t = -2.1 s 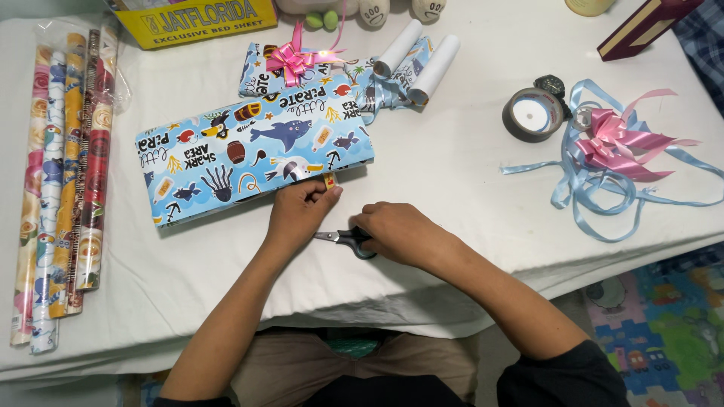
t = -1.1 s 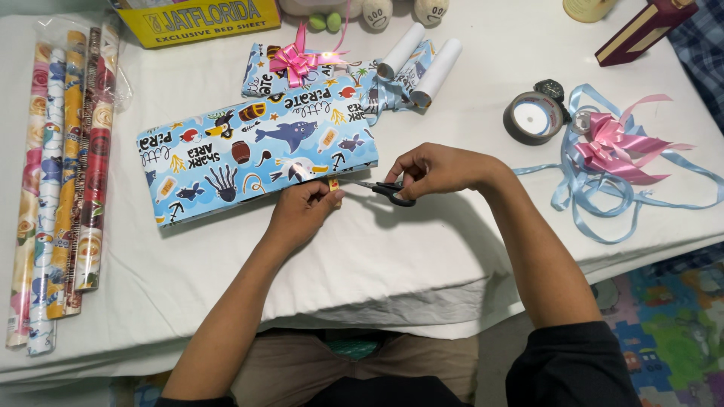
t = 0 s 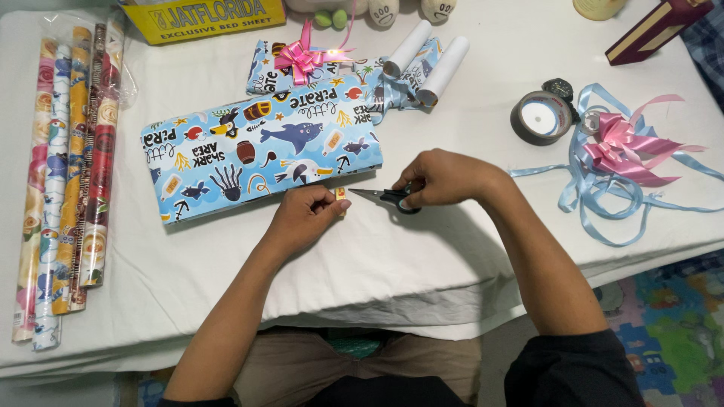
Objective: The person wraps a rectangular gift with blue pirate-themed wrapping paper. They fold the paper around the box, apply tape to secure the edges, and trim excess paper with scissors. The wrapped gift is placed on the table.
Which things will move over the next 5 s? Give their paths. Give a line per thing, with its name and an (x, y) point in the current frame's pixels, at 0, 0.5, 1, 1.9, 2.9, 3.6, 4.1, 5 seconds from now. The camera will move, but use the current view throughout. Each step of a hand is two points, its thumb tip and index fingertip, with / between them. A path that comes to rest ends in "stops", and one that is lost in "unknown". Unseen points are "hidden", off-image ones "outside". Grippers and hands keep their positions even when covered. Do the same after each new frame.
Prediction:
large gift in blue pirate wrapping paper: (261, 156) (261, 153) (254, 146) (255, 146) (261, 150) (264, 138) stops
black-handled scissors: (389, 197) (397, 203) (404, 210) stops
small roll of clear tape: (340, 194) (338, 205) (341, 209) (341, 213) (387, 183) stops
left hand: (347, 204)/(335, 215) (348, 220)/(329, 224) (349, 224)/(328, 226) (348, 259)/(340, 231) (260, 203)/(249, 156) (274, 217)/(275, 184) (261, 231)/(259, 207) (272, 223)/(259, 204)
right hand: (408, 205)/(397, 190) (341, 181)/(330, 164) (335, 176)/(332, 166) (328, 201)/(316, 180) (312, 172)/(338, 191) (285, 142)/(309, 146) (300, 143)/(329, 142) (297, 150)/(323, 147)

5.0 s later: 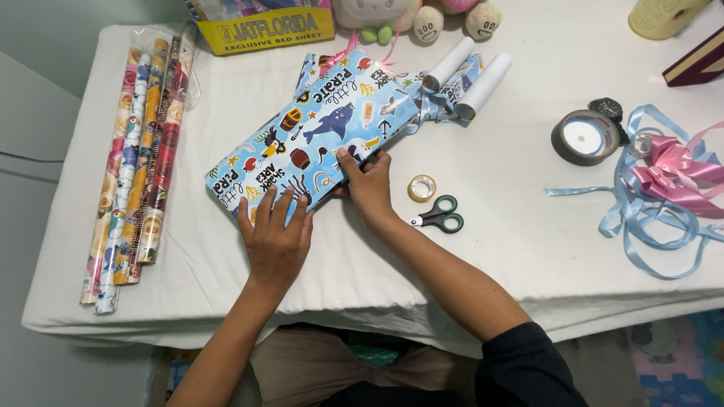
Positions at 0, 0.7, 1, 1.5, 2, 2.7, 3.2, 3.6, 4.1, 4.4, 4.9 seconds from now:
large gift in blue pirate wrapping paper: (311, 138) (313, 225) (322, 225) (327, 225) (329, 227) (298, 177) (309, 178) (313, 181) (317, 178) (319, 185) (314, 199)
left hand: (313, 216)/(303, 197) (270, 185)/(277, 172) (274, 158)/(288, 164) (288, 139)/(297, 136) (284, 136)/(288, 138) (206, 145)/(190, 143) (225, 135)/(209, 135) (229, 135)/(234, 136) (226, 135)/(232, 135) (220, 137)/(229, 136) (214, 133)/(217, 132)
right hand: (342, 150)/(366, 148) (346, 177)/(346, 182) (347, 155)/(345, 161) (354, 140)/(350, 141) (356, 136)/(361, 130) (388, 183)/(389, 189) (355, 221)/(356, 210) (354, 220)/(360, 204) (348, 207)/(346, 194) (351, 230)/(352, 215) (350, 254)/(350, 240)

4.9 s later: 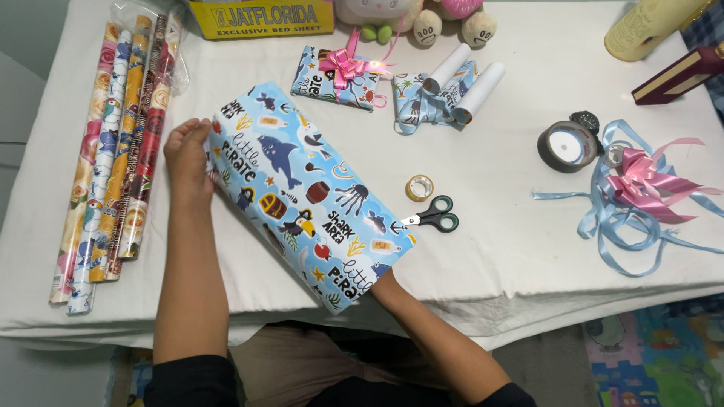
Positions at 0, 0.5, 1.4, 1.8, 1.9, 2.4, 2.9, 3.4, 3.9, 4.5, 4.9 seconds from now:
large gift in blue pirate wrapping paper: (305, 194) (315, 203) (316, 208) (316, 208) (320, 210) (308, 211) (318, 210) (326, 227) (315, 245) stops
left hand: (203, 121)/(204, 120) (242, 137)/(244, 150) (244, 141)/(245, 156) (246, 141)/(237, 146) (258, 144)/(236, 124) (341, 226)/(329, 175) (272, 207)/(242, 192) (302, 230)/(294, 200) (281, 206)/(250, 172) (274, 177)/(252, 157) (271, 179)/(247, 158)
right hand: (340, 251)/(340, 237) (357, 234)/(357, 220) (357, 239)/(360, 223) (360, 245)/(363, 229) (371, 257)/(376, 241) (371, 224)/(376, 191) (347, 185)/(360, 176) (350, 180)/(346, 171) (343, 153)/(337, 147) (349, 161)/(341, 164) (355, 160)/(365, 139)

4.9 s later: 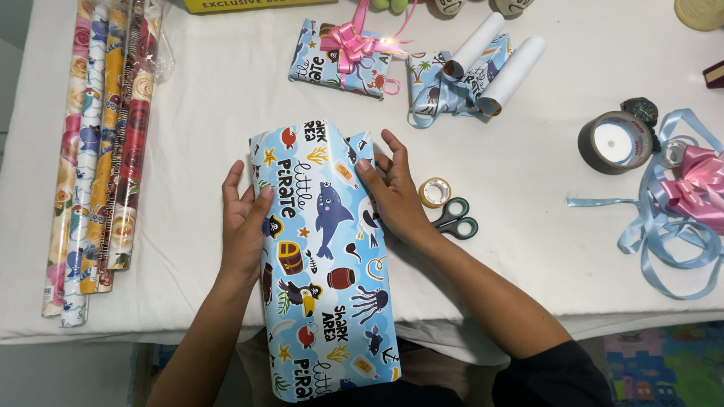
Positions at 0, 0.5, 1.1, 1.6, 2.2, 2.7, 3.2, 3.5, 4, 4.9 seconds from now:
large gift in blue pirate wrapping paper: (324, 260) (323, 258) (319, 262) (321, 263) (322, 262) (327, 246) (328, 244) (336, 252) (344, 255) (333, 239)
left hand: (269, 190)/(244, 162) (271, 190)/(263, 161) (271, 191)/(267, 162) (275, 192)/(270, 163) (272, 191)/(262, 161) (287, 179)/(269, 147) (283, 161)/(291, 154) (277, 152)/(290, 166) (286, 161)/(298, 166) (264, 157)/(272, 154)
right hand: (365, 165)/(376, 136) (363, 140)/(345, 137) (354, 147)/(340, 150) (346, 137)/(360, 151) (356, 140)/(363, 150) (367, 120)/(369, 133) (366, 118)/(367, 129) (363, 122)/(363, 133) (359, 121)/(360, 128) (344, 135)/(350, 135)

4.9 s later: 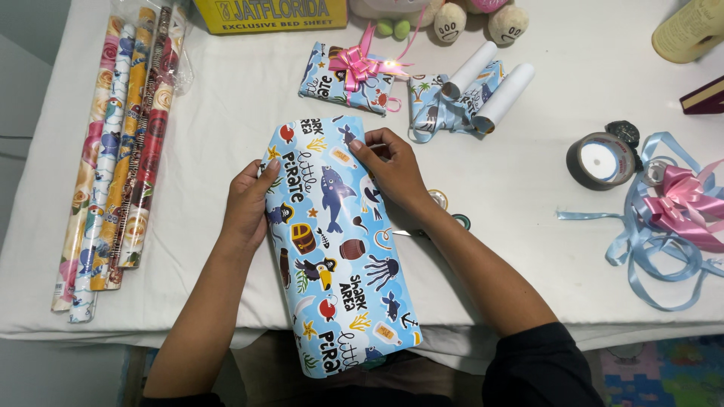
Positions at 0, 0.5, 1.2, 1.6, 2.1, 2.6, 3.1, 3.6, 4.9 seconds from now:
large gift in blue pirate wrapping paper: (337, 243) (339, 249) (340, 256) (338, 254) (339, 217) (322, 216) (315, 238) (324, 249) (322, 245)
left hand: (277, 162)/(284, 161) (279, 161)/(290, 164) (287, 164)/(294, 166) (282, 158)/(292, 164) (294, 175)/(283, 149) (297, 171)/(278, 138) (287, 145)/(291, 158) (292, 153)/(287, 164) (283, 153)/(284, 135)
right hand: (353, 146)/(357, 147) (356, 148)/(346, 160) (354, 153)/(343, 152) (352, 143)/(345, 163) (391, 127)/(381, 136) (379, 132)/(356, 139) (354, 150)/(342, 170) (358, 158)/(354, 169) (348, 158)/(347, 129)

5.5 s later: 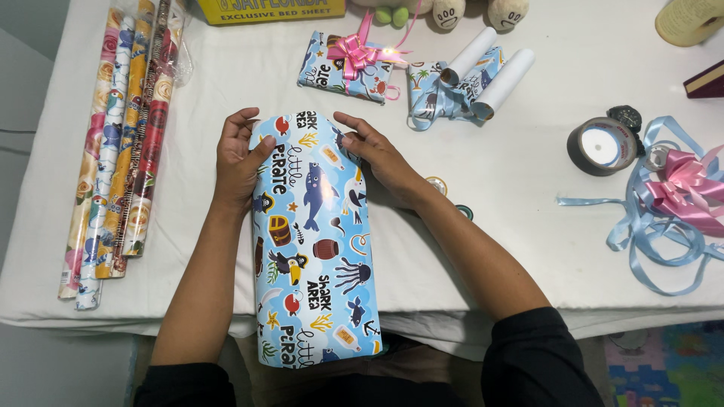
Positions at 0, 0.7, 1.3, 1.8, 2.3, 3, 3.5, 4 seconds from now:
large gift in blue pirate wrapping paper: (315, 240) (311, 243) (319, 211) (275, 188) (248, 184) (242, 177) (238, 176) (241, 163)
left hand: (273, 140)/(258, 113) (311, 322)/(254, 227) (229, 287)/(241, 234) (132, 182)/(136, 159) (327, 234)/(309, 166) (310, 251)/(314, 193) (331, 230)/(322, 204) (299, 244)/(307, 234)
right hand: (343, 141)/(332, 121) (334, 149)/(327, 125) (374, 126)/(386, 118) (362, 160)/(369, 121) (345, 183)/(351, 166) (345, 179)/(348, 167) (347, 179)/(334, 157) (346, 183)/(333, 162)

